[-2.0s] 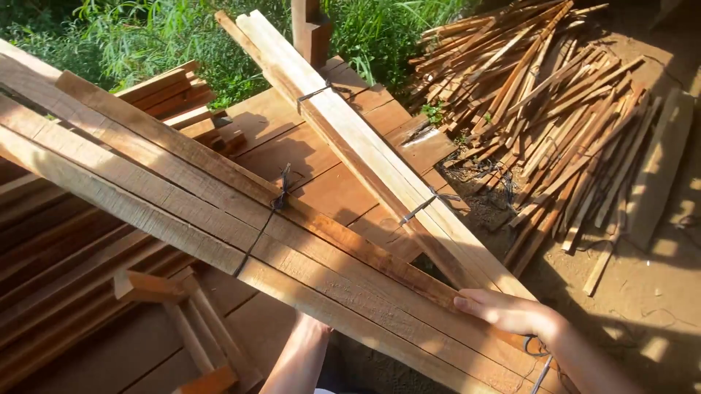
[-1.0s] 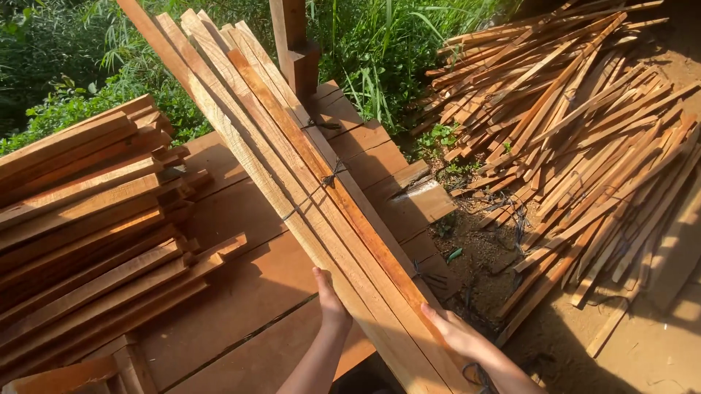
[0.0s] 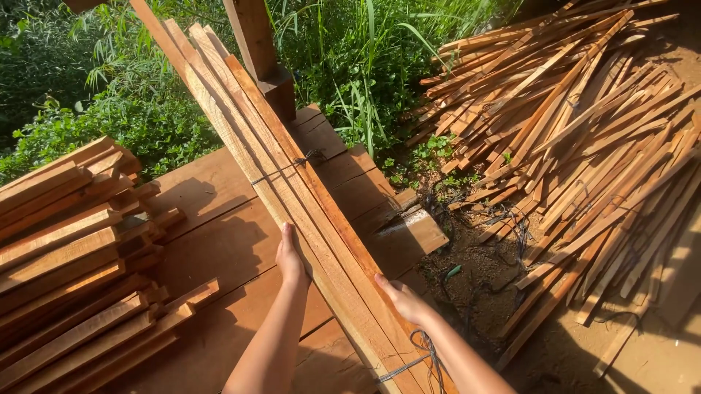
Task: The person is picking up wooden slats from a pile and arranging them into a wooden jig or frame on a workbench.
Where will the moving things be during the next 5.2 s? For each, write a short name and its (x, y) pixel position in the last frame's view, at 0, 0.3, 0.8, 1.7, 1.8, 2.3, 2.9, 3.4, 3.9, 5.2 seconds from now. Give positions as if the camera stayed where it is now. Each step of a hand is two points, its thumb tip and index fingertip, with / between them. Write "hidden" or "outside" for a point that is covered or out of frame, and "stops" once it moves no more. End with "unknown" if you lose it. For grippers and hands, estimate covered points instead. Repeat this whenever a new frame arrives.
tied bundle of wooden slats: (332, 250) (326, 242) (330, 236) (325, 251) (324, 248) (323, 246) (317, 249) (314, 254) (326, 248) (323, 242)
left hand: (285, 225)/(294, 227) (282, 218)/(288, 222) (293, 213)/(276, 215) (354, 293)/(326, 298) (351, 295)/(326, 299) (347, 298)/(326, 301) (321, 271)/(307, 278) (318, 281)/(305, 287) (392, 380)/(373, 375) (379, 362)/(355, 356)
right hand: (378, 278)/(386, 281) (369, 265)/(374, 282) (368, 269)/(381, 264) (380, 302)/(397, 306) (378, 301)/(395, 306) (380, 299)/(395, 302) (369, 269)/(371, 276) (376, 296)/(382, 302) (456, 387)/(452, 384) (454, 364)/(448, 362)

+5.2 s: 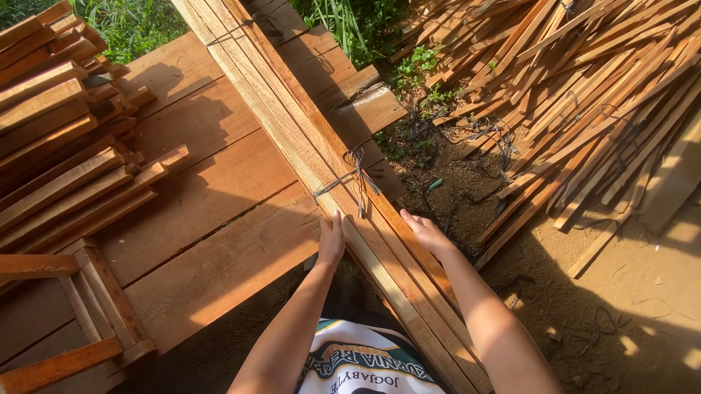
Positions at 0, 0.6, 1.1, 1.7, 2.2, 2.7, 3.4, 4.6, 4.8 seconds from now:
left hand: (336, 208)/(321, 218) (285, 138)/(280, 157) (294, 132)/(288, 145) (280, 163)/(268, 145) (198, 210)/(175, 195) outside outside outside outside
right hand: (403, 212)/(403, 222) (333, 132)/(347, 141) (330, 131)/(345, 146) (325, 164)/(341, 135) (254, 201)/(258, 161) (14, 306)/(16, 257) outside outside outside

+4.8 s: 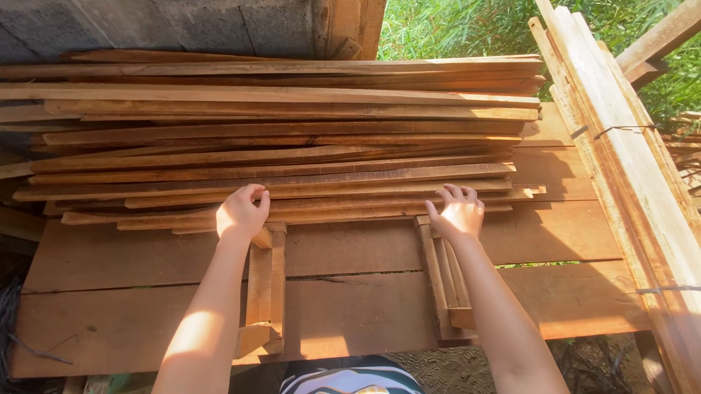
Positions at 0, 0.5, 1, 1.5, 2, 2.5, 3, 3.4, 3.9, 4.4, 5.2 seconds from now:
long pale wooden slat: (268, 95) (268, 95) (268, 95) (268, 95) (268, 95) (299, 118) (303, 156) (286, 151) stops
tan wooden slat: (294, 111) (294, 111) (294, 111) (294, 111) (294, 111) (294, 111) (294, 111) (294, 111) (309, 127) (314, 147) (318, 239)
left hand: (268, 195)/(263, 192) (263, 195)/(261, 191) (267, 200)/(257, 190) (320, 188)/(307, 166) (300, 119)/(289, 97) (278, 120)/(269, 97) (297, 153)/(293, 142) (298, 126)/(283, 99) (284, 139)/(279, 121) (289, 156)/(287, 140) (320, 255)/(321, 233)
right hand: (429, 203)/(439, 195) (427, 200)/(436, 193) (425, 192)/(435, 187) (365, 188)/(376, 167) (372, 126)/(379, 103) (372, 115)/(377, 93) (391, 154)/(391, 136) (370, 123)/(379, 93) (373, 135)/(375, 117) (382, 150)/(391, 132) (384, 245)/(387, 229)

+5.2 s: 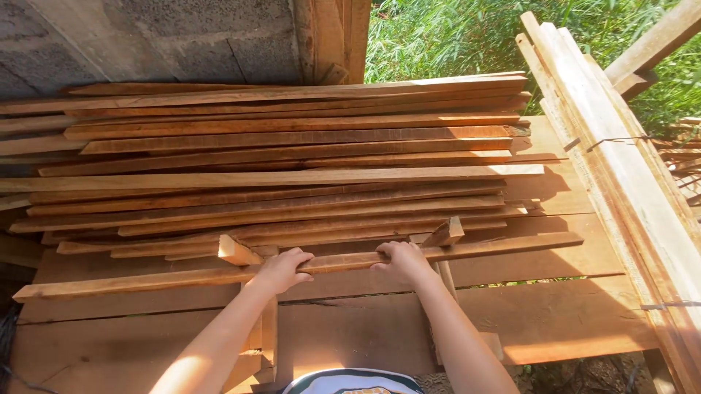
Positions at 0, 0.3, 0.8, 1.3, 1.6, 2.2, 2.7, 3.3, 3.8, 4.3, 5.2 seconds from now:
tan wooden slat: (309, 265) (299, 270) (309, 287) (314, 328) (314, 333) (312, 335) (312, 336) (316, 335) (315, 341) stops
left hand: (310, 281)/(311, 259) (314, 283)/(316, 264) (318, 291)/(313, 280) (308, 333)/(296, 318) (306, 341)/(297, 324) (307, 343)/(296, 328) (306, 347)/(300, 326) (301, 349)/(298, 328) (301, 353)/(298, 335) (304, 357)/(292, 338) (303, 351)/(291, 339)
right hand: (374, 268)/(378, 252) (370, 272)/(370, 257) (370, 288)/(374, 278) (376, 329)/(379, 317) (377, 334)/(380, 321) (372, 336)/(386, 323) (372, 337)/(381, 321) (382, 328)/(392, 327) (382, 332)/(392, 331) (389, 351)/(390, 332) (357, 338)/(371, 329)

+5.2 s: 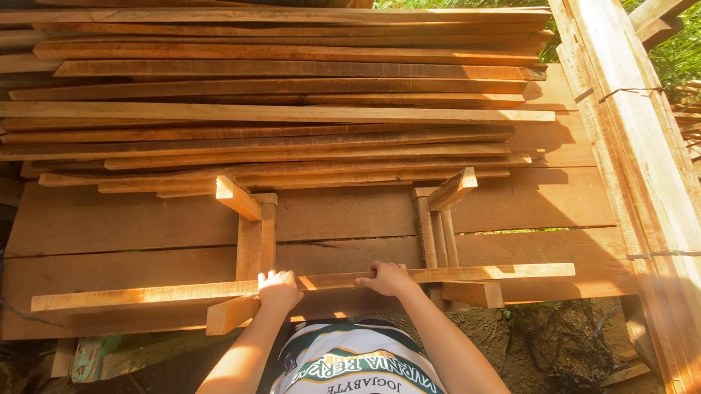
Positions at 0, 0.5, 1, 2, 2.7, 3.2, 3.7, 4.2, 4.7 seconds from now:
long pale wooden slat: (277, 113) (277, 113) (284, 110) (292, 139) stops
orange-brown wooden slat: (291, 53) (291, 53) (291, 53) (291, 54) (337, 126) (329, 218) (322, 227) (323, 233) (325, 255)
left hand: (303, 291)/(291, 280) (332, 237)/(313, 241) (274, 122)/(261, 100) (285, 58)/(263, 39) (282, 125)/(279, 115) (301, 226)/(299, 210) (310, 238)/(308, 221) (309, 242)/(310, 226) (327, 270)/(317, 248)
right hand: (358, 280)/(371, 273) (358, 209)/(368, 201) (355, 122)/(358, 102) (359, 60)/(376, 41) (377, 129)/(392, 115) (407, 221)/(420, 212) (385, 231)/(382, 218) (346, 229)/(352, 217) (348, 253)/(350, 246)

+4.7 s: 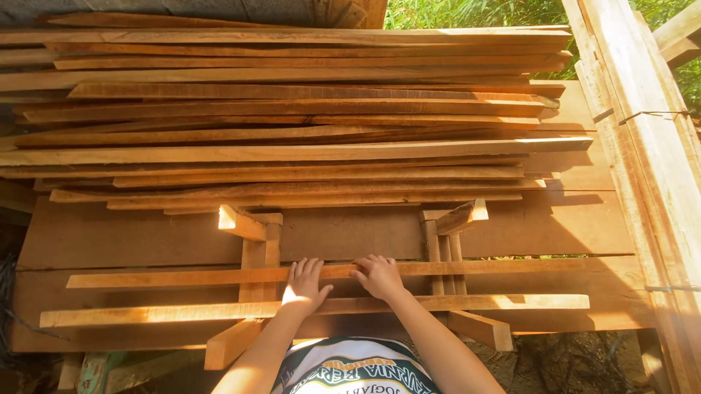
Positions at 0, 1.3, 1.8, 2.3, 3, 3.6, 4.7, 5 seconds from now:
tan wooden slat: (320, 306) (324, 312) (322, 309) (322, 310) (312, 307) (327, 280) (322, 255) (320, 258)
orange-brown wooden slat: (331, 271) (334, 291) (333, 292) (332, 294) (326, 292) (332, 296) (334, 303) (333, 309)
left hand: (332, 288)/(322, 265) (321, 320)/(321, 316) (320, 319)/(320, 316) (322, 319)/(319, 314) (315, 309)/(327, 293) (323, 292)/(329, 280) (333, 314)/(331, 294) (334, 317)/(333, 301)
right hand: (353, 272)/(356, 264) (354, 298)/(365, 287) (345, 296)/(359, 290) (337, 302)/(362, 294) (367, 312)/(348, 289) (366, 287)/(356, 276) (345, 311)/(356, 292) (337, 266)/(346, 262)

